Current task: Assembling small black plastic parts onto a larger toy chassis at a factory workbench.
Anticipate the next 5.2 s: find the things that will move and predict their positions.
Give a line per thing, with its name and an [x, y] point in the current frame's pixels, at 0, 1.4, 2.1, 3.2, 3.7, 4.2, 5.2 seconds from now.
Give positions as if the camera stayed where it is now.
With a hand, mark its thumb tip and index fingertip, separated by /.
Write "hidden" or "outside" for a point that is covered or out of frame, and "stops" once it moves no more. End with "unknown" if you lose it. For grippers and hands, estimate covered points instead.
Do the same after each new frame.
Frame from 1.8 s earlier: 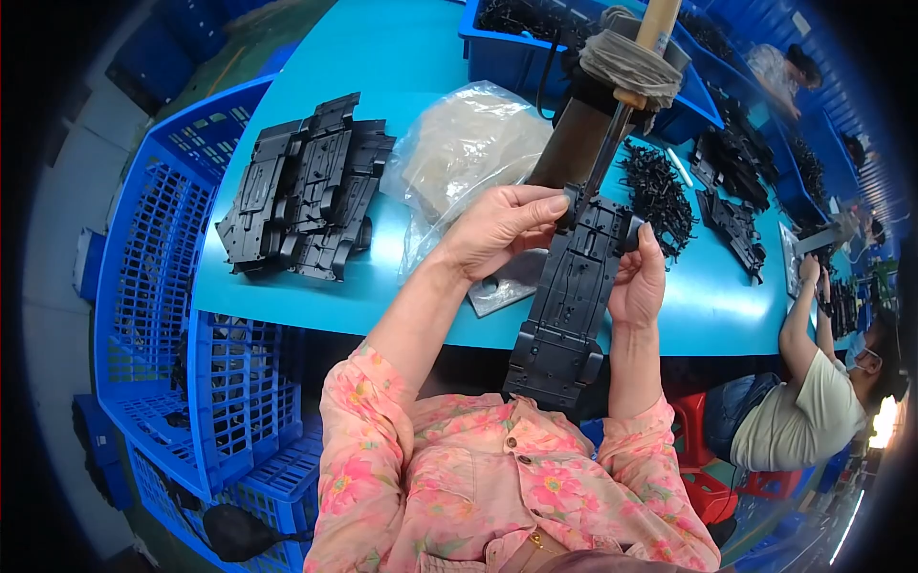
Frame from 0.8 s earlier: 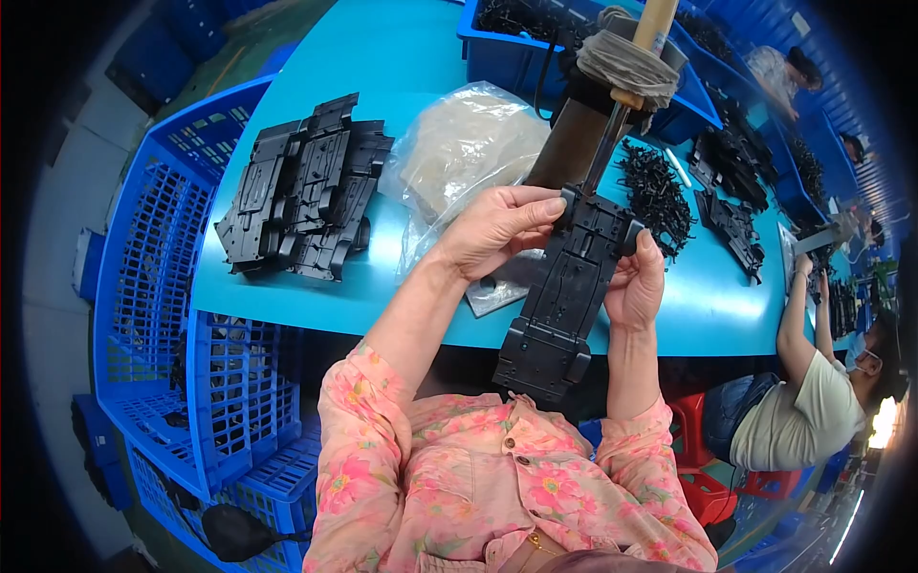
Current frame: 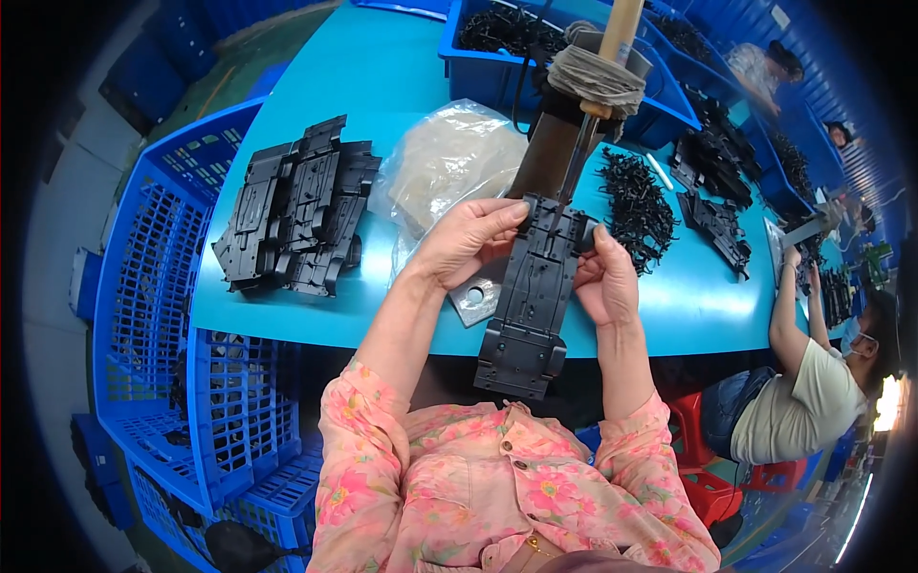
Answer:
black plastic toy chassis: [535, 294] [512, 285] [513, 286] [499, 293] [580, 364] [728, 218] [728, 218]
left hand: [522, 209]/[536, 209] [492, 195]/[507, 203] [491, 196]/[509, 203] [484, 198]/[503, 207] [482, 203]/[503, 222] [484, 219]/[496, 225] [441, 290]/[446, 281]
right hand: [600, 226]/[583, 236] [584, 220]/[575, 235] [584, 218]/[580, 237] [575, 224]/[570, 239] [635, 296]/[620, 295] [755, 234]/[745, 229] [675, 270]/[676, 260]

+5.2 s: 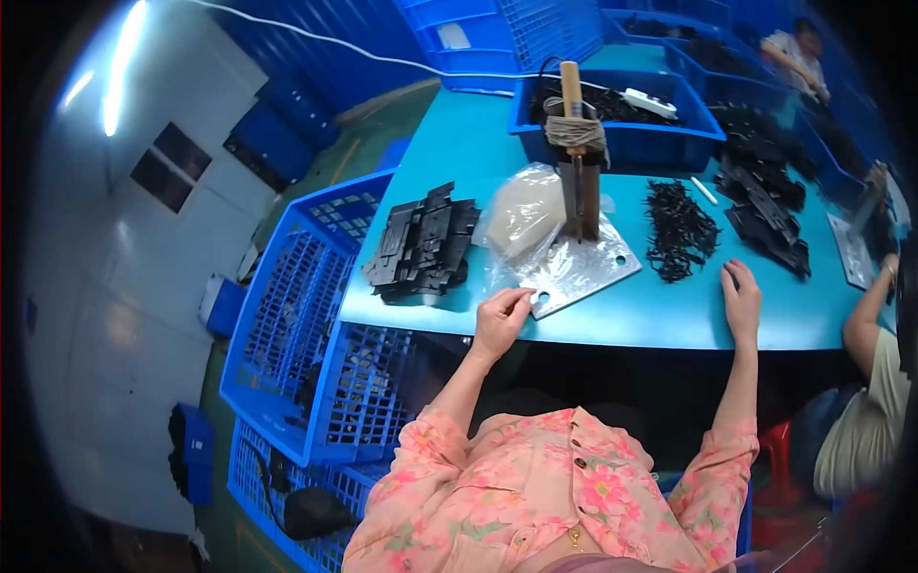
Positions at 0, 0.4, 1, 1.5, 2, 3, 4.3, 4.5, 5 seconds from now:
black plastic toy chassis: [396, 244] [396, 244] [395, 235] [385, 217] [427, 212] [493, 287] [541, 329] [542, 342] [563, 358]
left hand: [524, 298]/[530, 293] [448, 263]/[450, 255] [411, 248]/[370, 230] [371, 215]/[383, 209] [428, 218]/[423, 209] [459, 291]/[477, 270] [516, 334]/[545, 319] [523, 366]/[552, 341] [525, 320]/[554, 316]

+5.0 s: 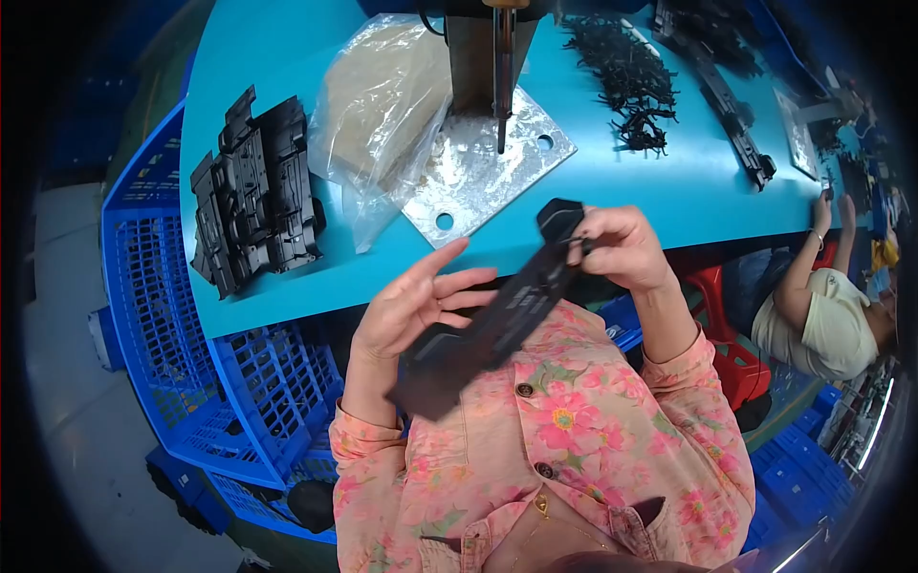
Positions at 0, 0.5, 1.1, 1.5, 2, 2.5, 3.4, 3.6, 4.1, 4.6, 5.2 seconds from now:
black plastic toy chassis: [502, 318] [468, 280] [494, 282] [495, 283] [498, 284] [499, 287] [486, 297] [480, 293] [480, 297] [479, 297] [477, 305]
small black plastic part: [581, 246] [516, 238] [510, 224] [503, 225] [501, 221] [505, 222] hidden hidden hidden hidden hidden
left hand: [434, 284]/[463, 243] [473, 280]/[478, 220] [474, 245]/[492, 208] [477, 250]/[493, 211] [477, 249]/[489, 207] [481, 254]/[491, 211] [466, 228]/[480, 214] [455, 224]/[471, 217] [462, 227]/[473, 224] [467, 229]/[474, 223] [470, 244]/[471, 237]
right hand: [577, 268]/[572, 256] [533, 247]/[532, 231] [527, 234]/[521, 211] [528, 231]/[517, 210] [525, 232]/[520, 210] [523, 233]/[522, 217] [511, 245]/[495, 231] [528, 234]/[508, 211] [522, 248]/[508, 227] [521, 248]/[510, 230] [524, 254]/[516, 237]

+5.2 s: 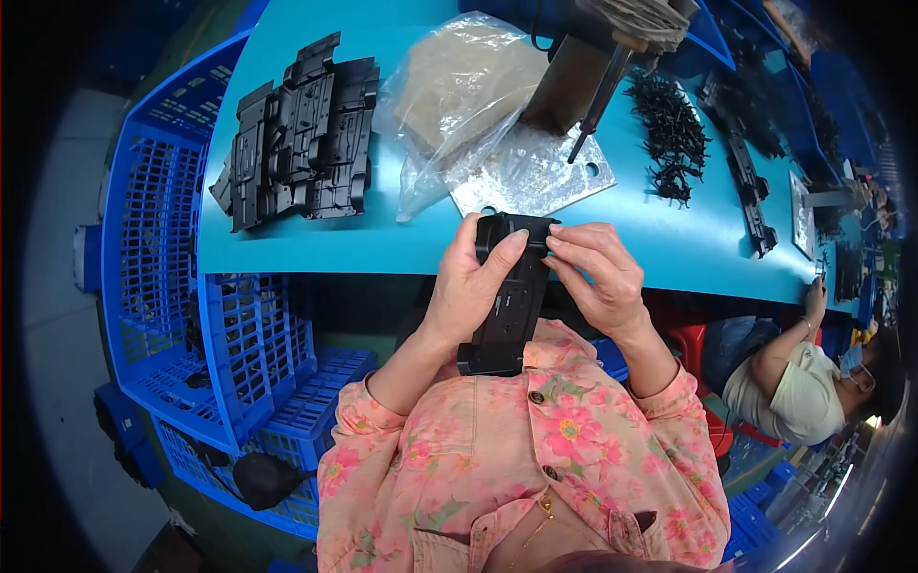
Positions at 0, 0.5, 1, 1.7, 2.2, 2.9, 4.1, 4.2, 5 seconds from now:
black plastic toy chassis: [508, 297] [484, 286] [529, 264] [532, 272] [540, 262] [563, 258] stops
left hand: [518, 236]/[516, 233] [497, 212]/[497, 208] [556, 267]/[514, 183] [502, 197]/[518, 207] [517, 186]/[533, 193] [538, 172]/[557, 182] [544, 170]/[565, 181] [545, 170]/[566, 180] unknown
right hand: [558, 261]/[560, 242] [537, 253]/[537, 219] [519, 255]/[542, 203] [587, 209]/[551, 202] [598, 206]/[571, 204] [623, 198]/[598, 199] [634, 199]/[607, 201] stops

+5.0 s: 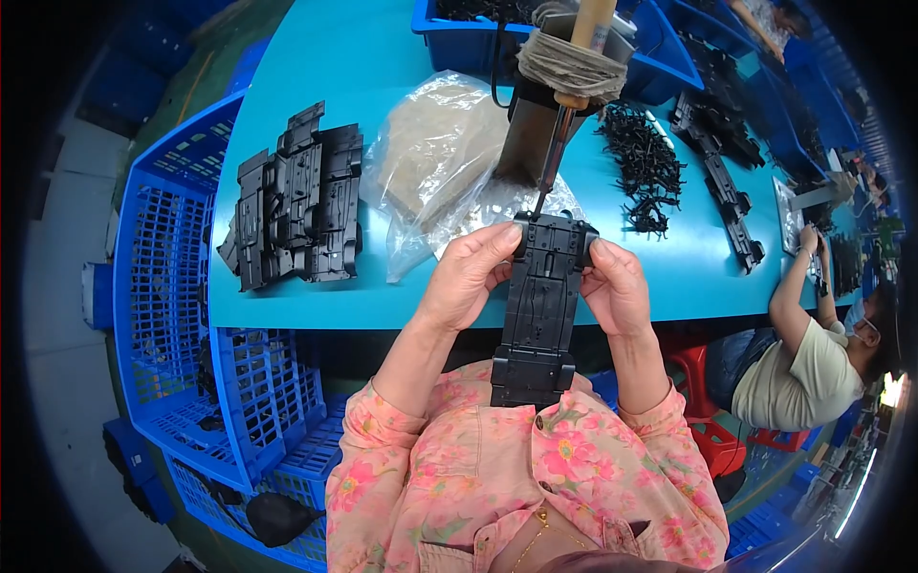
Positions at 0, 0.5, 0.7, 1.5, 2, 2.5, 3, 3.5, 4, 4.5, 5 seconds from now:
black plastic toy chassis: [542, 307] [541, 307] [542, 307] [539, 307] [534, 306] [523, 300] [503, 307] stops
right hand: [601, 245]/[571, 246] [601, 246]/[571, 248] [601, 246]/[571, 249] [600, 252]/[571, 249] [587, 243]/[566, 247] [582, 235]/[561, 239] [561, 241]/[538, 249] [558, 236]/[534, 244] stops

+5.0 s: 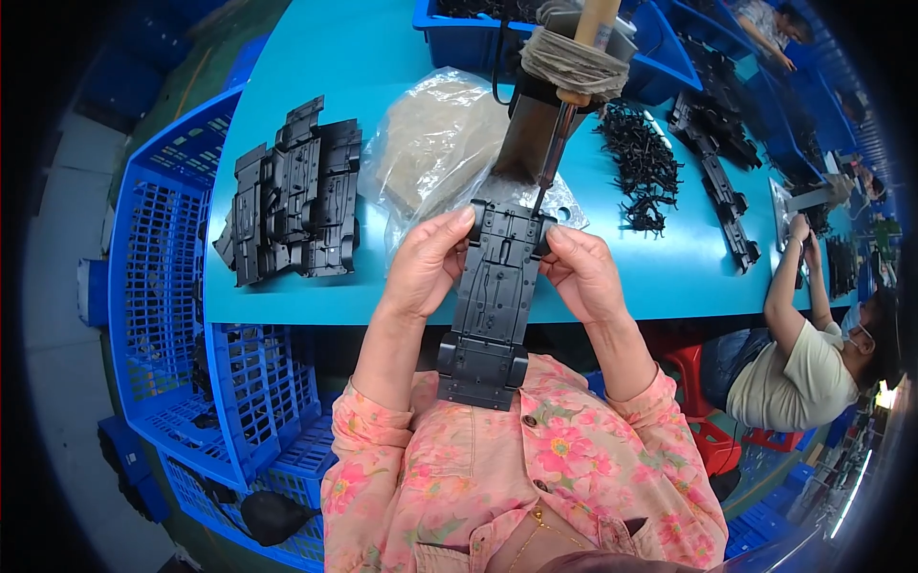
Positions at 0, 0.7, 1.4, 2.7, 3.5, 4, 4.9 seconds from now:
black plastic toy chassis: [495, 299] [493, 300] [494, 301] [518, 292] [547, 278] stops
left hand: [465, 210]/[490, 216] [462, 213]/[487, 217] [463, 212]/[489, 215] [483, 214]/[500, 221] [514, 187]/[530, 199] stops
right hand: [559, 233]/[534, 235] [555, 233]/[531, 240] [557, 233]/[533, 238] [569, 223]/[547, 228] [604, 205]/[577, 207] stops

